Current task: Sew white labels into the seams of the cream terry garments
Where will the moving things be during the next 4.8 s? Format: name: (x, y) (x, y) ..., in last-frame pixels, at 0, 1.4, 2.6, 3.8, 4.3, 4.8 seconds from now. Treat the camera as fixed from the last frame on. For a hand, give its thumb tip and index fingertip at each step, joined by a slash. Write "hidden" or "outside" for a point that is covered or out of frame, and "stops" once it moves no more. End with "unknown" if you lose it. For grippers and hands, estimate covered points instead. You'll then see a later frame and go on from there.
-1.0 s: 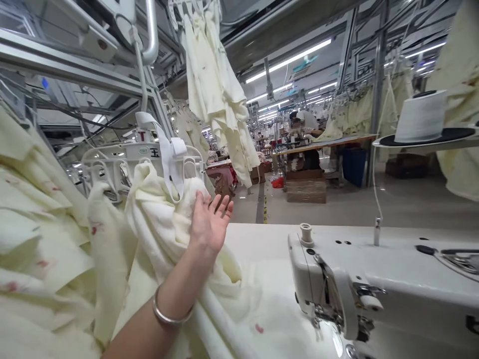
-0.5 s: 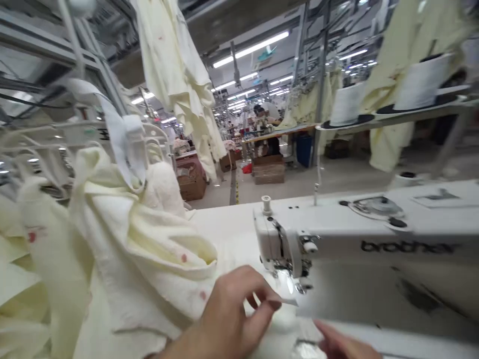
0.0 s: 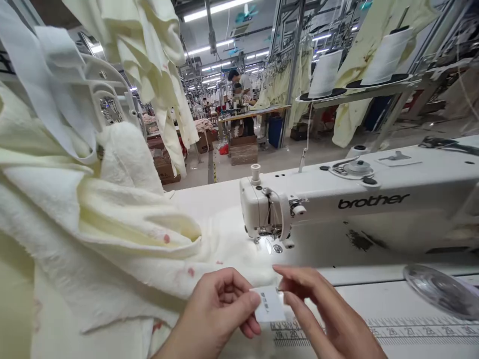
cream terry garment with pink prints: (116, 244) (158, 251) (160, 251) (163, 248) stops
small white printed label: (268, 304) (266, 268) (266, 267) (268, 270) (261, 254) (263, 250)
left hand: (268, 293)/(254, 306) (261, 263)/(259, 267) (256, 283)/(265, 269) (265, 301)/(270, 277) (256, 279)/(263, 260) (255, 277)/(262, 261)
right hand: (290, 297)/(274, 275) (278, 301)/(278, 276) (276, 301)/(274, 275) (284, 271)/(277, 263) (295, 269)/(269, 253) unknown

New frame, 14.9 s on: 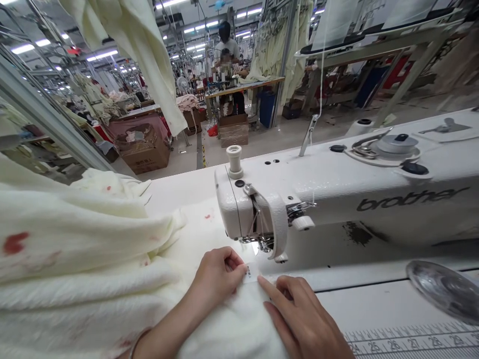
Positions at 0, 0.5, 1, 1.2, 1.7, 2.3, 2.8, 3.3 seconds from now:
cream terry garment with red prints: (109, 279) (109, 277) (107, 282) (108, 281) (108, 279) (110, 270) stops
small white printed label: (251, 271) (251, 271) (253, 277) (252, 277) (252, 275) (243, 257) (239, 252) (238, 250)
left hand: (245, 268)/(242, 272) (244, 267)/(242, 272) (241, 314)/(258, 287) (239, 318)/(256, 286) (237, 314)/(256, 284) (226, 298)/(245, 270) (227, 290)/(244, 262) (227, 283)/(242, 258)
right hand: (275, 303)/(261, 278) (275, 301)/(260, 278) (274, 302)/(259, 280) (275, 302)/(259, 279) (278, 299)/(261, 279) (275, 265)/(251, 254) (279, 280)/(246, 258) (283, 281)/(249, 256)

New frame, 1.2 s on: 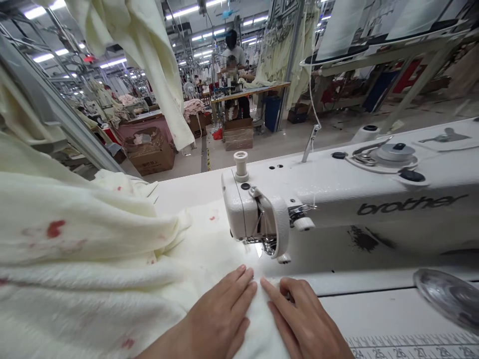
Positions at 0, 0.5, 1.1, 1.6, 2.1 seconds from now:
cream terry garment with red prints: (120, 274) (120, 272) (122, 264) stops
small white printed label: (256, 278) (256, 276) (247, 259) (243, 253) (242, 251)
left hand: (242, 317)/(260, 287) (240, 314)/(260, 285) (230, 298)/(249, 271) (231, 290)/(247, 263) (231, 283)/(246, 259)
right hand: (278, 303)/(263, 281) (281, 300)/(265, 280) (278, 267)/(254, 255) (283, 282)/(250, 259) (287, 283)/(253, 258)

